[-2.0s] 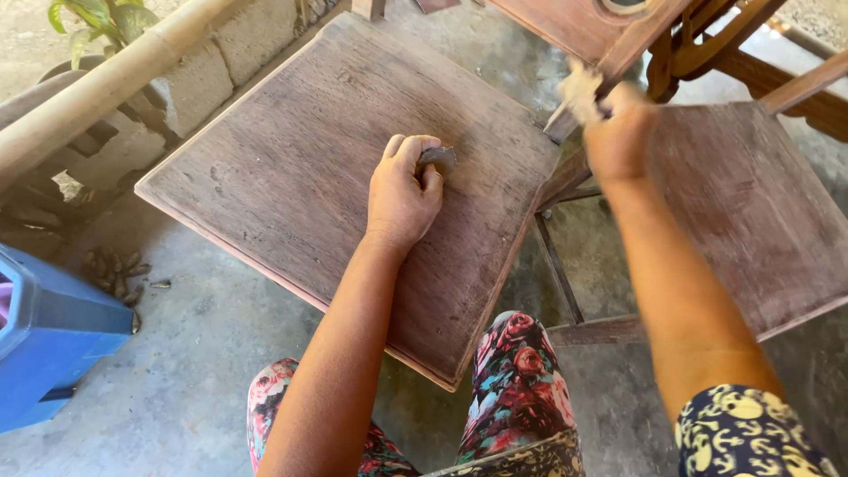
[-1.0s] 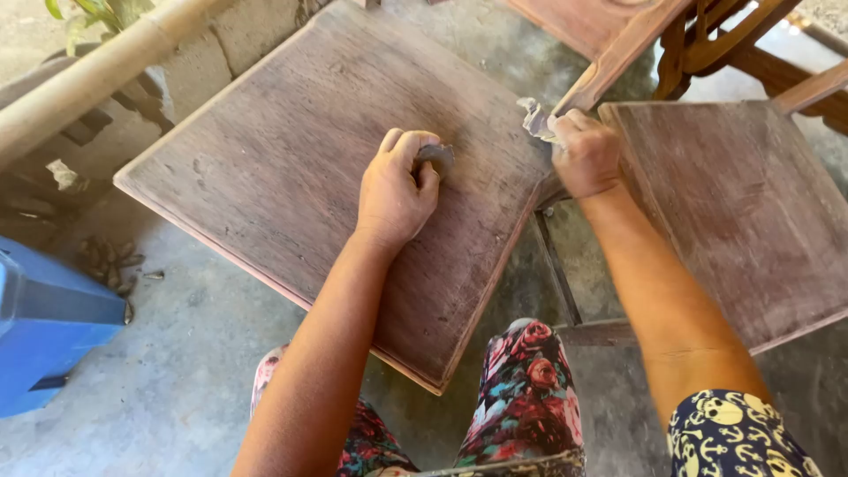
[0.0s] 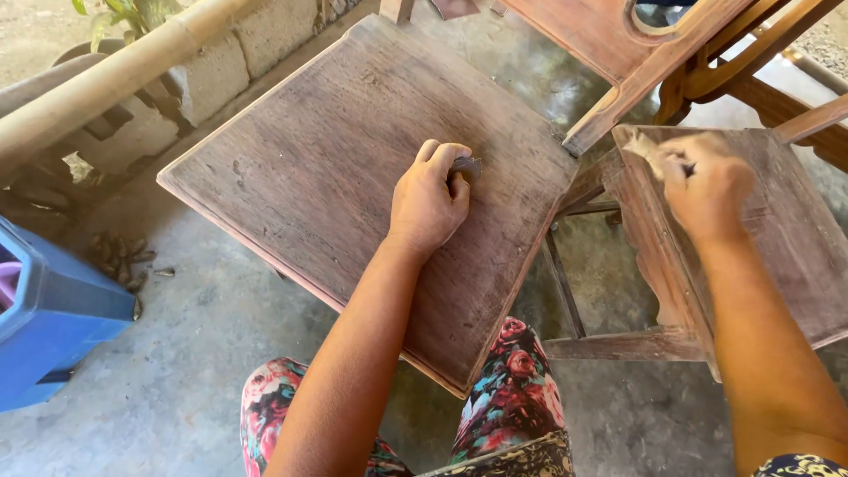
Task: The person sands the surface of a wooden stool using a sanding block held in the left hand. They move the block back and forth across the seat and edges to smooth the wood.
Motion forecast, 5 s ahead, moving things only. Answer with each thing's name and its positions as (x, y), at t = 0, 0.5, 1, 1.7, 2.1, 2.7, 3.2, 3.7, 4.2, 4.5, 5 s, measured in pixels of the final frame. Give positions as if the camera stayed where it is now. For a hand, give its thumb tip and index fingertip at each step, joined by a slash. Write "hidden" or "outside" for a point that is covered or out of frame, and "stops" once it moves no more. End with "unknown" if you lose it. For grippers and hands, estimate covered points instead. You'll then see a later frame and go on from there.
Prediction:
worn tan-backed sandpaper piece: (648, 154) (612, 120) (616, 121) (611, 95) (602, 113) (634, 73) (586, 142) (581, 142) (609, 109) (573, 135) (623, 96)
right hand: (660, 149)/(662, 151) (606, 126)/(621, 132) (601, 126)/(624, 137) (609, 105)/(615, 111) (603, 107)/(618, 123) (620, 82)/(643, 96) (578, 136)/(601, 142) (582, 132)/(605, 142) (592, 98)/(606, 125) (579, 129)/(595, 139) (607, 106)/(623, 123)

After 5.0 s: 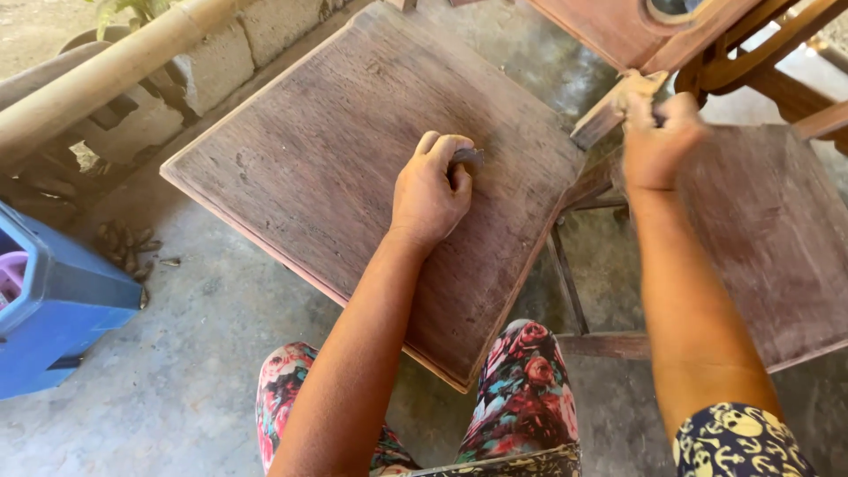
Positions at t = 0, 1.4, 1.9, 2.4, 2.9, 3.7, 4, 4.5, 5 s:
worn tan-backed sandpaper piece: (639, 93) (589, 139) (655, 169) (654, 168) (604, 189) (631, 200) (572, 192) (549, 195) (569, 175)
right hand: (622, 103)/(637, 121) (581, 137)/(601, 136) (642, 169)/(667, 168) (641, 161)/(650, 159) (615, 194)/(620, 205) (621, 194)/(638, 215) (558, 188)/(569, 204) (560, 222)/(549, 185) (580, 189)/(570, 167)

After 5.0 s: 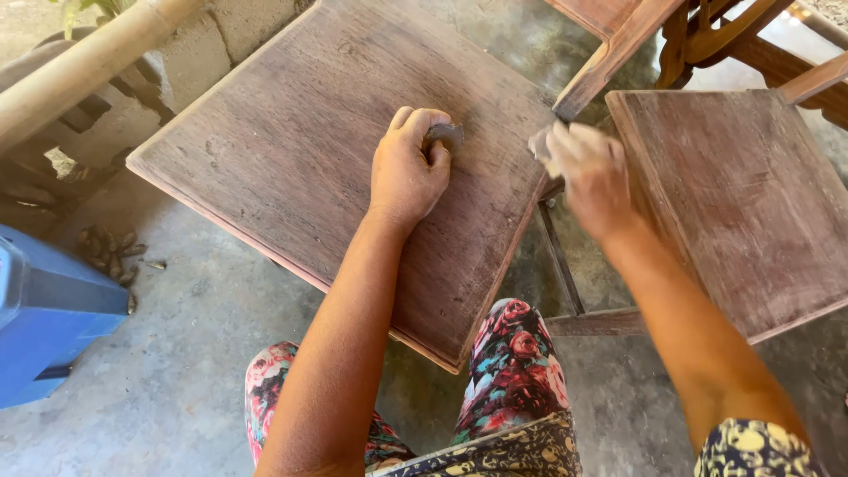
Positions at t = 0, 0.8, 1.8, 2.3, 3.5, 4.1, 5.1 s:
worn tan-backed sandpaper piece: (546, 148) (536, 154) (545, 153) (582, 147) (524, 207) (562, 125) (505, 242)
right hand: (558, 163)/(547, 140) (519, 178)/(534, 147) (559, 179)/(554, 143) (596, 151)/(590, 150) (526, 204)/(521, 184) (561, 130)/(559, 119) (504, 246)/(505, 227)

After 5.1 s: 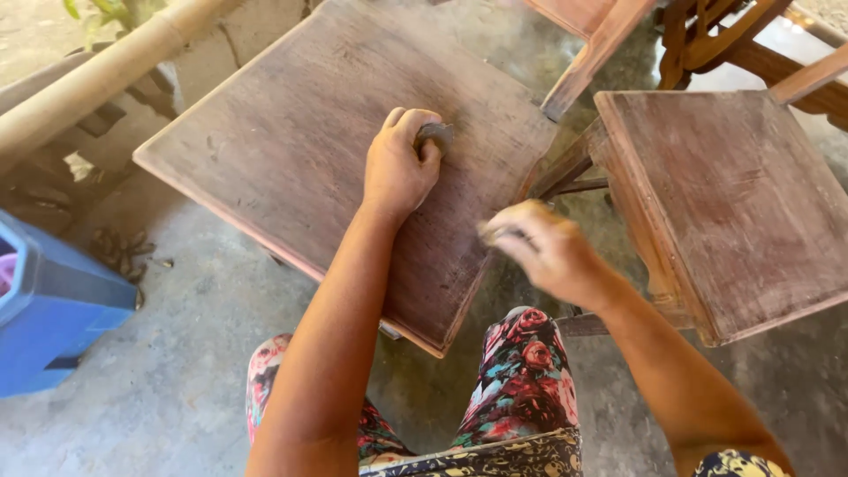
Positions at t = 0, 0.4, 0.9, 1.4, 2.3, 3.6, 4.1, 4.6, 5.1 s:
worn tan-backed sandpaper piece: (498, 235) (457, 277) (484, 219) (437, 298) (520, 129) (438, 317) (513, 140) (498, 158) (487, 236)
left hand: (428, 147)/(436, 125) (422, 145)/(430, 119) (421, 144)/(430, 118) (423, 141)/(433, 116) (422, 140)/(433, 115) (417, 140)/(423, 116) stops
right hand: (498, 238)/(498, 220) (471, 287)/(464, 276) (503, 254)/(486, 241) (462, 306)/(453, 302) (529, 139)/(524, 127) (463, 318)/(448, 306) (517, 154)/(510, 140) (509, 162)/(498, 153) (472, 274)/(489, 229)

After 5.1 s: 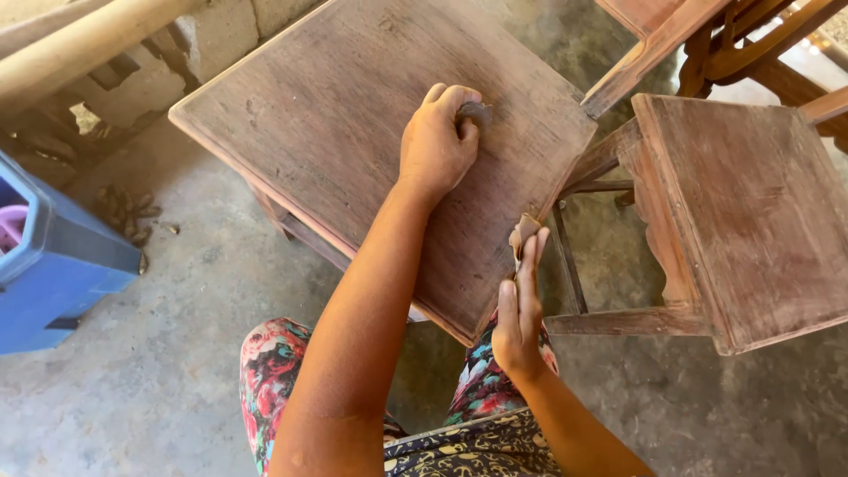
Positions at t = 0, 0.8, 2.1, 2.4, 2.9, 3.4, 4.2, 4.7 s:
grey folded sandpaper pad: (474, 113) (487, 111) (492, 111) (494, 115) (488, 107) (482, 105) (385, 139) (348, 312)
worn tan-backed sandpaper piece: (525, 237) (535, 225) (577, 140) (555, 173) (521, 230) hidden hidden (508, 139)
left hand: (461, 128)/(474, 103) (472, 123)/(489, 104) (477, 126)/(491, 103) (479, 129)/(495, 107) (476, 124)/(487, 100) (470, 119)/(481, 98) (369, 140)/(360, 99) (324, 313)/(329, 300)
right hand: (506, 274)/(527, 230) (543, 210)/(559, 193) (573, 139)/(599, 120) (548, 180)/(564, 147) (528, 271)/(523, 246) (461, 343)/(437, 328) (505, 194)/(508, 139) (499, 140)/(500, 115)

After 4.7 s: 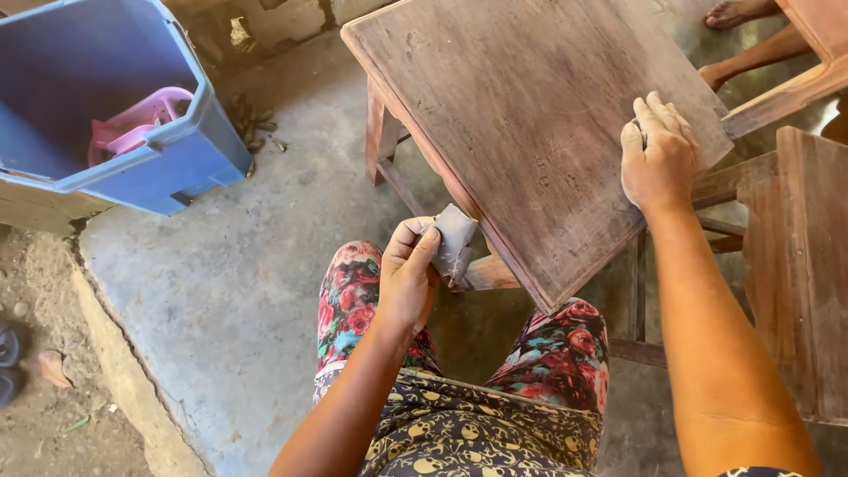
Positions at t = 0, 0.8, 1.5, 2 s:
grey folded sandpaper pad: (452, 241) (507, 267) (483, 225) (557, 267)
left hand: (431, 235)/(437, 226) (523, 298)/(537, 270) (504, 251)/(516, 226) (559, 289)/(592, 262)

